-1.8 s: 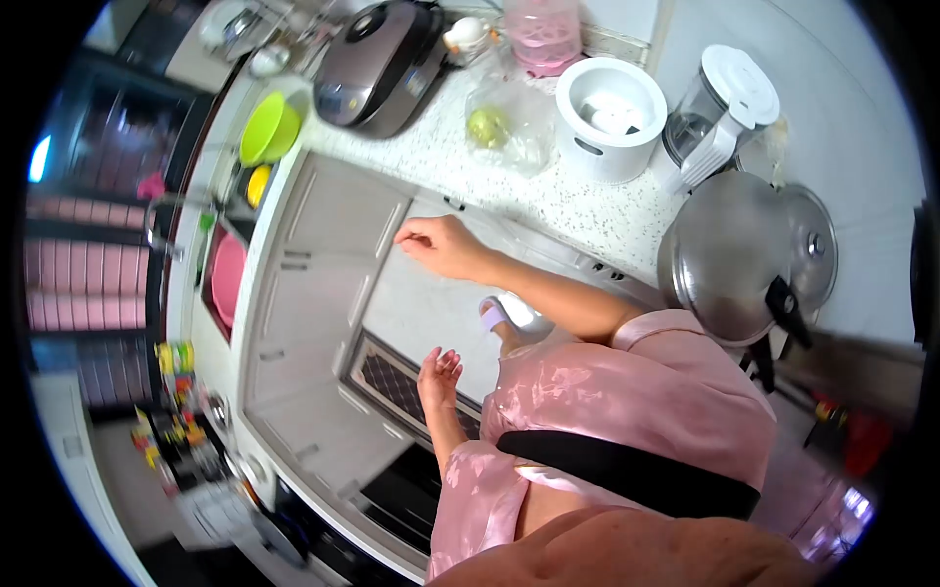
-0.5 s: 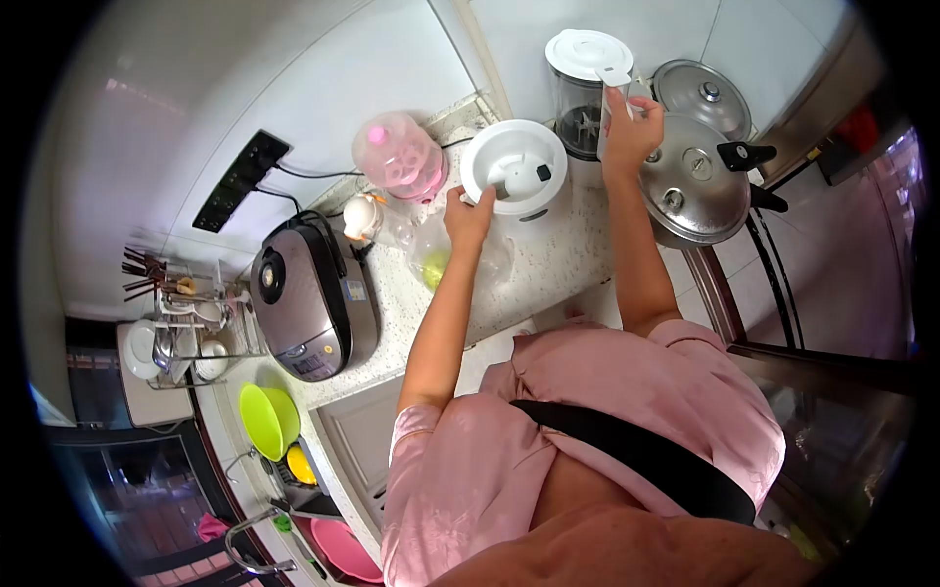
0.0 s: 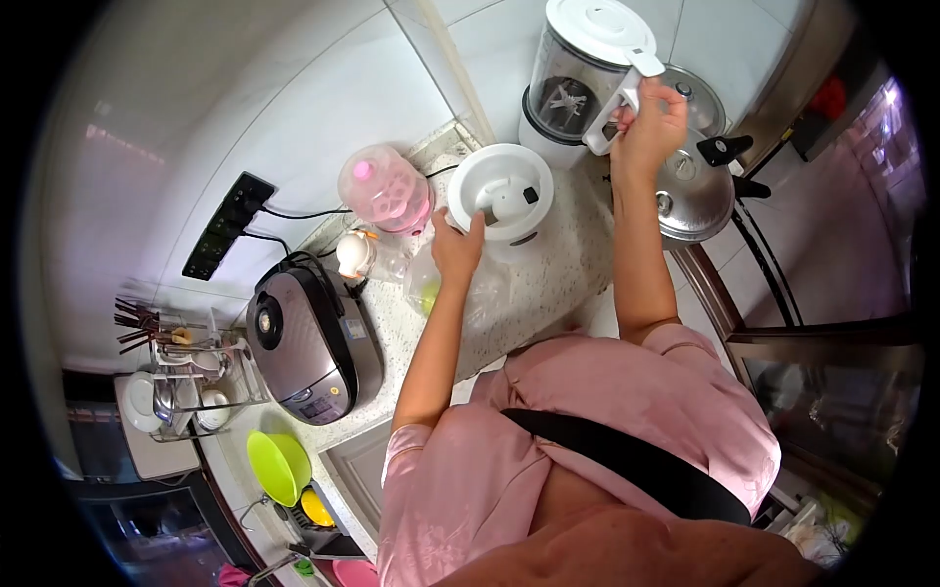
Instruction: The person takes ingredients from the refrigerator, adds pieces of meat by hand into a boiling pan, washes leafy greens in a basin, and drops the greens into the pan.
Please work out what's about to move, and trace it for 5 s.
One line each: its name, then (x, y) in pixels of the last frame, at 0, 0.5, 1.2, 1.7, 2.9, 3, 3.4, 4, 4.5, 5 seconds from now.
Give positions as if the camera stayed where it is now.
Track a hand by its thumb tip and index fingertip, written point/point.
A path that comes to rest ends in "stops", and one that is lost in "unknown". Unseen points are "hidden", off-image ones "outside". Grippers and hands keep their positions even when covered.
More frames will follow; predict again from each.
clear blender jug with white lid: (583, 81) (603, 55) (475, 120) (471, 129) (485, 146) stops
left hand: (479, 217)/(450, 212) (545, 172)/(509, 141) (502, 292)/(498, 295) (451, 292)/(453, 296) (491, 285)/(490, 280) (494, 289)/(492, 282) (511, 308)/(511, 298) (581, 338)/(587, 330) (674, 328)/(669, 323) (716, 312)/(711, 314)
right hand: (651, 75)/(656, 93) (743, 51)/(731, 65) (567, 16)/(551, 37) (524, 3)/(505, 35) (550, 234)/(556, 207) (535, 253)/(558, 203) (527, 255)/(563, 206) (575, 347)/(558, 317) (710, 362)/(710, 351) (726, 355)/(728, 343)

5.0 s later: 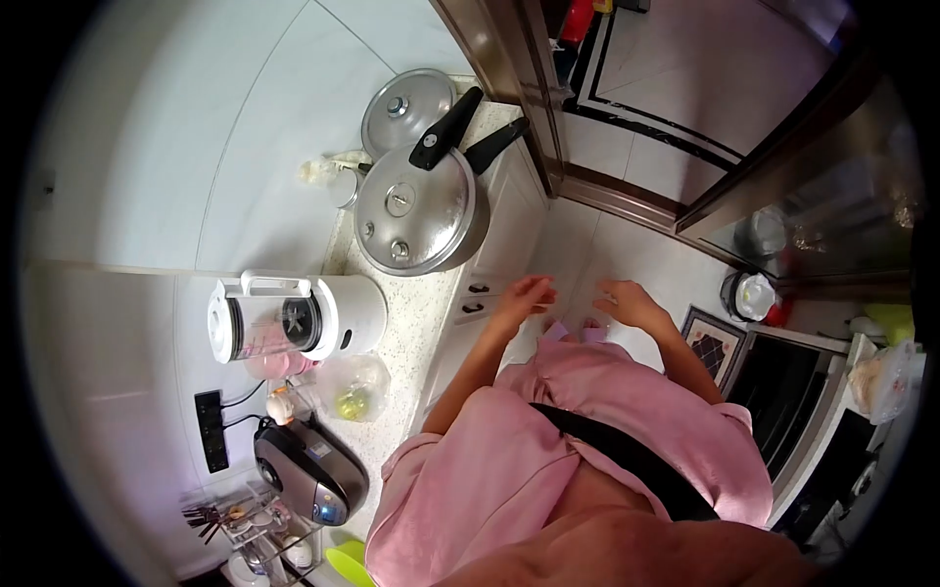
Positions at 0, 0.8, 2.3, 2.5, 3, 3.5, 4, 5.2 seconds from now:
steel pressure cooker with black handles: (420, 210) (412, 203) (391, 239) (392, 243) (400, 239) (400, 239) hidden hidden
left hand: (545, 281)/(551, 281) (481, 127)/(484, 114) (478, 184)/(490, 176) (472, 193)/(485, 178) (533, 324)/(529, 316) (627, 442)/(625, 434) (707, 517)/(703, 513) unknown
right hand: (599, 305)/(600, 288) (480, 90)/(454, 77) (455, 155)/(448, 166) (449, 124)/(462, 149) (559, 243)/(551, 243) (615, 400)/(604, 403) (612, 510)/(608, 510) outside

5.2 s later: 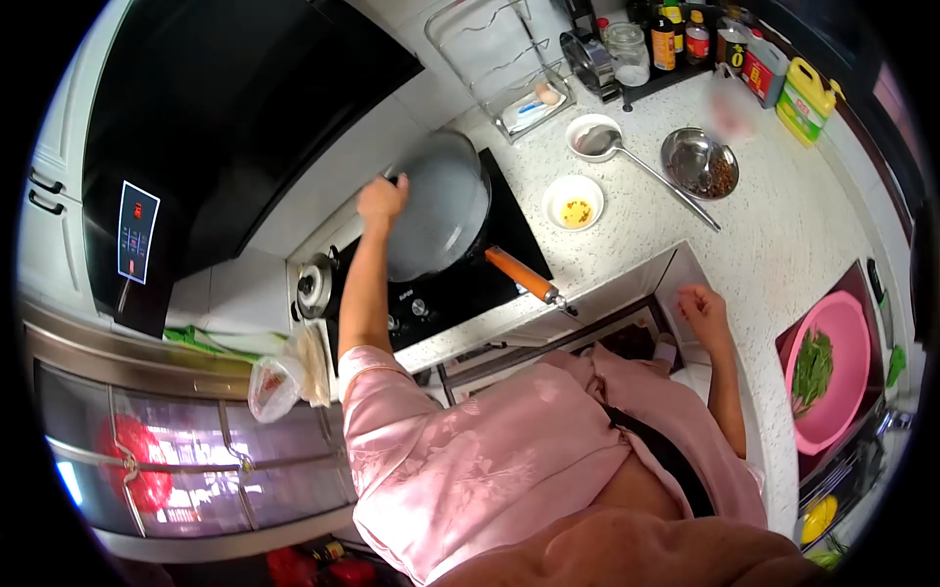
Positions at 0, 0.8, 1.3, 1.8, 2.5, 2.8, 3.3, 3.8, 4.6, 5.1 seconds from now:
glass wok lid with black knob: (429, 203) (498, 79) (516, 62) (519, 62) (511, 73) stops
long steel ladle: (646, 170) (646, 170) (646, 170) (646, 170) (655, 179) (641, 188) (660, 221) (635, 232) (603, 213) (603, 213)
white bowl of raw meat: (593, 138) (593, 138) (593, 138) (593, 138) (593, 138) (593, 138) (595, 138) (592, 139) (676, 142) (766, 207)
left hand: (404, 175)/(384, 185) (494, 99)/(520, 91) (510, 83)/(535, 81) (508, 73)/(534, 75) (493, 97)/(532, 94) (537, 107)/(544, 121) (576, 129)/(582, 148) (575, 134)/(580, 144) (653, 130)/(655, 139) (748, 181)/(747, 190)
right hand: (685, 297)/(680, 294) (730, 223)/(726, 219) (720, 201)/(719, 197) (729, 212)/(727, 207) (721, 218)/(725, 210) (707, 232)/(716, 229) (737, 259)/(747, 256) (717, 240)/(727, 233) (793, 191)/(793, 185) (878, 399)/(882, 399)

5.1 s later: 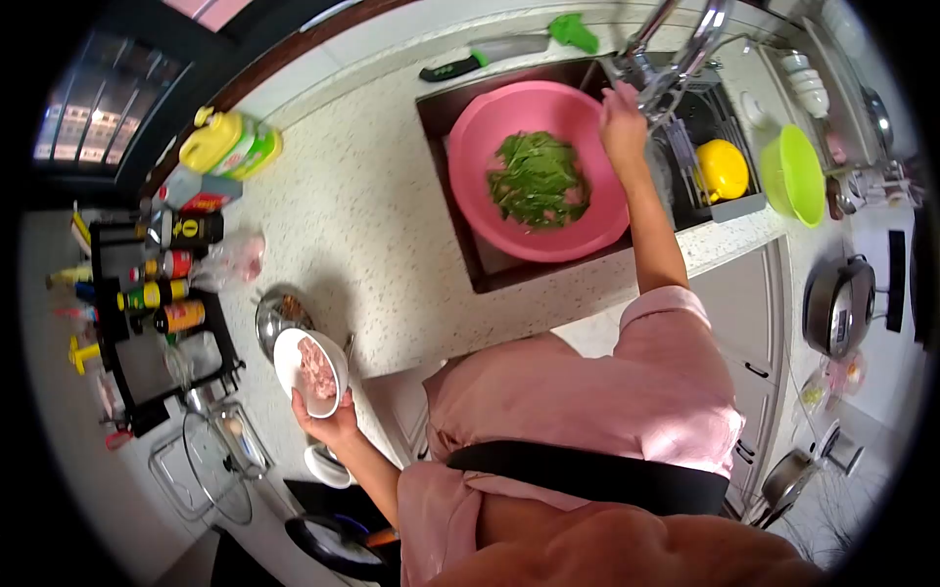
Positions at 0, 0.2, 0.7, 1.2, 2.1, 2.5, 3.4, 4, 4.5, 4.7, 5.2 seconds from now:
white bowl of raw meat: (311, 371) (316, 354) (315, 343) (334, 352) outside outside outside outside outside stops
chrome faucet lever: (637, 70) (657, 62) (650, 64) (628, 85) hidden hidden hidden hidden hidden hidden hidden
clump of raw meat slices: hidden hidden hidden hidden hidden hidden outside (326, 552) (322, 560) (330, 562) (353, 569)
left hand: (289, 391)/(300, 362) (291, 372)/(303, 344) (290, 360)/(303, 334) (314, 375)/(320, 349) outside outside outside/(387, 586) outside outside stops
right hand: (606, 104)/(609, 95) (652, 71)/(663, 53) (624, 151)/(611, 150) (587, 116)/(594, 101) (373, 586)/outside outside outside (326, 564)/(322, 557) (318, 559)/(318, 559) (329, 563)/(328, 562) (346, 568)/(350, 570)

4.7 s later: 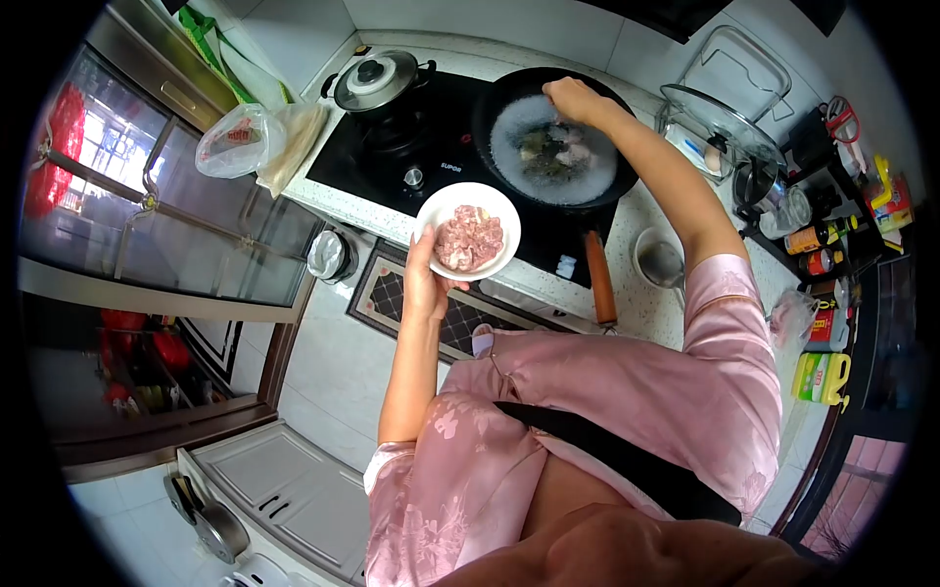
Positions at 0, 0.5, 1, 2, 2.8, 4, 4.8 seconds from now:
white bowl of raw meat: (467, 230) (473, 226) (483, 227) (518, 199) (540, 176) (482, 194) (470, 206)
clump of raw meat slices: (554, 103) (529, 125) (553, 145) hidden hidden hidden hidden
clump of raw meat slices: hidden hidden hidden hidden (559, 139) (594, 140) (568, 136)
left hand: (426, 226)/(447, 220) (433, 217)/(454, 214) (444, 218)/(461, 215) (484, 173)/(501, 180) (500, 153)/(514, 168) (439, 182)/(469, 188) (428, 197)/(455, 197)
right hand: (556, 101)/(556, 99) (539, 119)/(531, 119) (554, 135)/(543, 124) (520, 213)/(504, 199) (569, 137)/(552, 131) (586, 136)/(588, 143) (565, 121)/(566, 127)

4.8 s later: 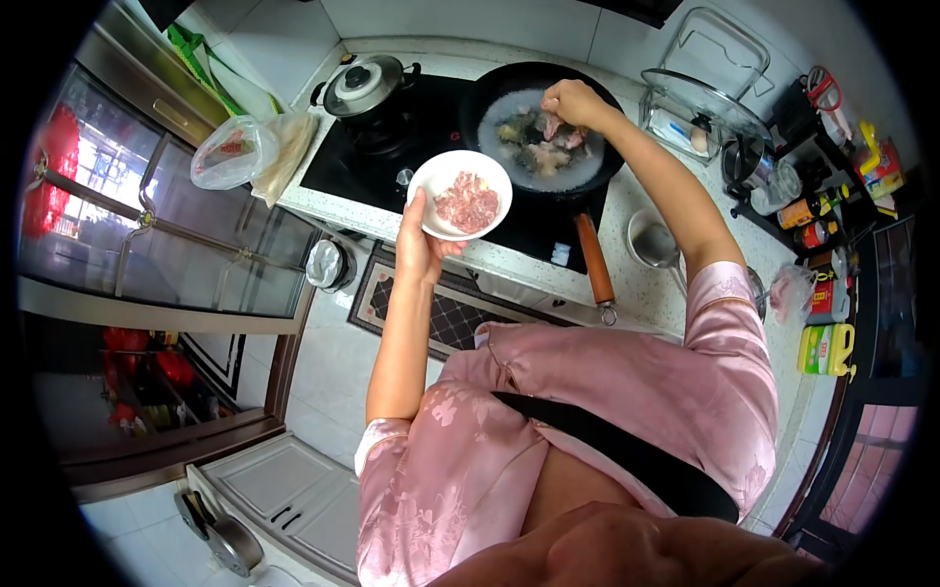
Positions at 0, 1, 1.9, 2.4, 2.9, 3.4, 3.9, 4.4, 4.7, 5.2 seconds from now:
white bowl of raw meat: (460, 195) (498, 173) (533, 140) (523, 136) (479, 154) (425, 208) (432, 211) (426, 218) (426, 215) (497, 166)
clump of raw meat slices: hidden hidden (538, 129) (526, 104) (562, 78) (581, 106) (568, 110) (523, 104) (519, 105) hidden
left hand: (419, 189)/(445, 189) (460, 157)/(480, 164) (493, 118)/(512, 138) (478, 115)/(502, 134) (432, 143)/(469, 151) (379, 209)/(415, 205) (386, 211)/(425, 208) (380, 217)/(416, 213) (381, 214)/(417, 209) (455, 146)/(476, 149)
right hand: (549, 111)/(550, 116) (553, 141)/(545, 132) (552, 133)/(535, 122) (537, 101)/(520, 90) (560, 66)/(552, 60) (568, 91)/(569, 103) (566, 93)/(562, 97) (519, 97)/(523, 99) (515, 99)/(512, 93) (508, 185)/(489, 170)

